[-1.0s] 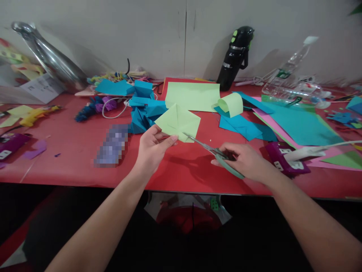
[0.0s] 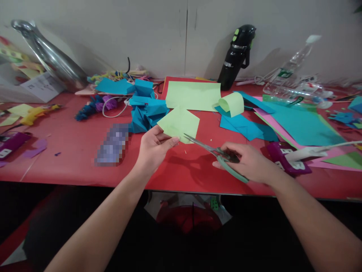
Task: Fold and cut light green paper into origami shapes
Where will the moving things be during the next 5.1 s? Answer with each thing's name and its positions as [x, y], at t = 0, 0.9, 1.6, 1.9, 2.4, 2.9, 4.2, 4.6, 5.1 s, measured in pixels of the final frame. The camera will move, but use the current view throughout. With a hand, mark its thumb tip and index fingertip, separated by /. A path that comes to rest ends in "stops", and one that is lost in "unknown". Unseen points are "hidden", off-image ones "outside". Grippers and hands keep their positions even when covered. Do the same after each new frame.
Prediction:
light green folded origami paper: [180, 124] [184, 127] [184, 127] [184, 126] [185, 127] [185, 127] [189, 130] stops
left hand: [181, 138]/[176, 124] [185, 141]/[179, 127] [185, 141]/[179, 127] [184, 142]/[179, 126] [185, 142]/[180, 127] [185, 142]/[180, 127] [190, 145]/[185, 132] stops
right hand: [215, 166]/[223, 162] [215, 167]/[222, 164] [213, 166]/[223, 164] [212, 167]/[223, 164] [212, 167]/[222, 163] [210, 166]/[221, 164] stops

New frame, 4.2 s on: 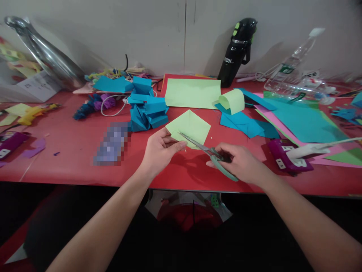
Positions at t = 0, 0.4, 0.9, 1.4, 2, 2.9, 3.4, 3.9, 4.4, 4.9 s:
light green folded origami paper: [188, 128] [189, 128] [190, 129] [192, 130] [193, 134] [184, 131] [188, 140] [201, 143] [206, 150] [208, 160]
green-handled scissors: [211, 153] [211, 153] [211, 153] [210, 153] [217, 146] [229, 130] [233, 129] stops
left hand: [189, 144]/[184, 130] [190, 144]/[185, 130] [190, 144]/[185, 131] [191, 146]/[187, 132] [191, 146]/[186, 134] [178, 134]/[175, 123] [181, 137]/[181, 131] [191, 148]/[190, 143] [198, 151]/[195, 148] [199, 156]/[198, 154]
right hand: [208, 164]/[219, 162] [208, 166]/[221, 161] [207, 164]/[220, 161] [208, 165]/[219, 161] [212, 156]/[223, 155] [234, 133]/[232, 129] [217, 142]/[210, 140] [210, 148]/[206, 139] [211, 147]/[210, 138] [212, 148]/[210, 138]

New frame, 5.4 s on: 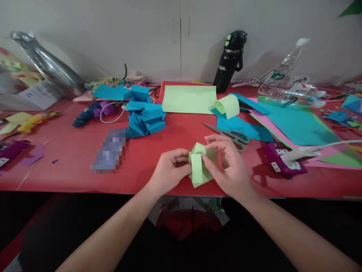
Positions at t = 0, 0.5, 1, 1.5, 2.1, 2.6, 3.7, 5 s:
light green folded origami paper: [202, 164] [196, 151] [199, 154] [205, 161] [201, 164] [202, 162] [202, 163] [199, 157]
left hand: [196, 166]/[198, 157] [184, 158]/[191, 144] [190, 163]/[200, 145] [192, 156]/[195, 147] [189, 155]/[192, 153] [193, 156]/[195, 156] [190, 161]/[194, 161] [187, 155]/[190, 151]
right hand: [207, 156]/[209, 148] [198, 160]/[206, 160] [210, 153]/[195, 140] [210, 154]/[200, 152] [212, 161]/[191, 161] [207, 158]/[214, 174] [203, 157]/[213, 168] [207, 161]/[205, 145]

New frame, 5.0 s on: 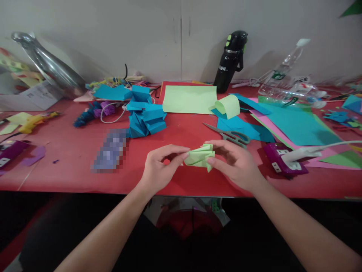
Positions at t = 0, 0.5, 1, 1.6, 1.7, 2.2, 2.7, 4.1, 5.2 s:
light green folded origami paper: [200, 157] [204, 165] [201, 160] [199, 163] [199, 163] [201, 165] [202, 164] [201, 171] [200, 184]
left hand: [188, 155]/[190, 151] [196, 164]/[201, 158] [194, 161]/[201, 154] [195, 160]/[196, 159] [196, 161]/[196, 159] [196, 161]/[200, 160] [192, 164]/[204, 158] [195, 163]/[195, 164] [201, 176]/[187, 183]
right hand: [208, 161]/[205, 145] [205, 164]/[211, 151] [207, 156]/[208, 155] [206, 158]/[207, 155] [206, 158]/[207, 154] [205, 158]/[203, 154] [206, 157]/[204, 155] [205, 158]/[205, 154] [196, 168]/[195, 156]

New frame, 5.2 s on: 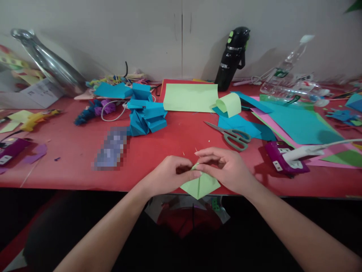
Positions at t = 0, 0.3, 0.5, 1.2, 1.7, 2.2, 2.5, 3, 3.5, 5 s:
light green folded origami paper: [200, 182] [191, 154] [194, 154] [200, 157] [203, 158] [203, 157] [202, 157] [199, 154] [200, 155] [206, 158]
left hand: [201, 174]/[188, 181] [187, 150]/[187, 156] [187, 150]/[186, 156] [192, 162]/[193, 161] [196, 163]/[191, 159] [196, 163]/[193, 160] [197, 164]/[198, 161] [199, 166]/[203, 160] [198, 164]/[198, 156] [199, 162]/[205, 157]
right hand: [197, 166]/[196, 154] [203, 156]/[205, 147] [204, 154]/[203, 149] [210, 157]/[199, 144] [207, 158]/[205, 154] [207, 157]/[206, 154] [208, 157]/[205, 153] [206, 160]/[202, 157] [205, 160]/[200, 156] [209, 156]/[201, 153]

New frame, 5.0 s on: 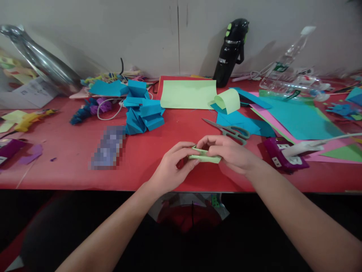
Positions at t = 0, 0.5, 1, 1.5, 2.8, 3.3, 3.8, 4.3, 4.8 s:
light green folded origami paper: [204, 156] [199, 152] [198, 151] [199, 152] [196, 162] [197, 165] stops
left hand: [197, 160]/[203, 155] [193, 157]/[196, 151] [193, 158]/[195, 151] [192, 157]/[194, 152] [195, 159]/[197, 156] [195, 159]/[199, 155] [196, 158]/[199, 155] [195, 159]/[196, 154] [197, 162]/[196, 153]
right hand: [207, 153]/[199, 151] [212, 149]/[211, 146] [211, 152]/[209, 151] [209, 151]/[207, 144] [205, 159]/[195, 155] [205, 157]/[202, 159] [205, 158]/[201, 159] [203, 159]/[199, 159] [206, 155]/[205, 158]

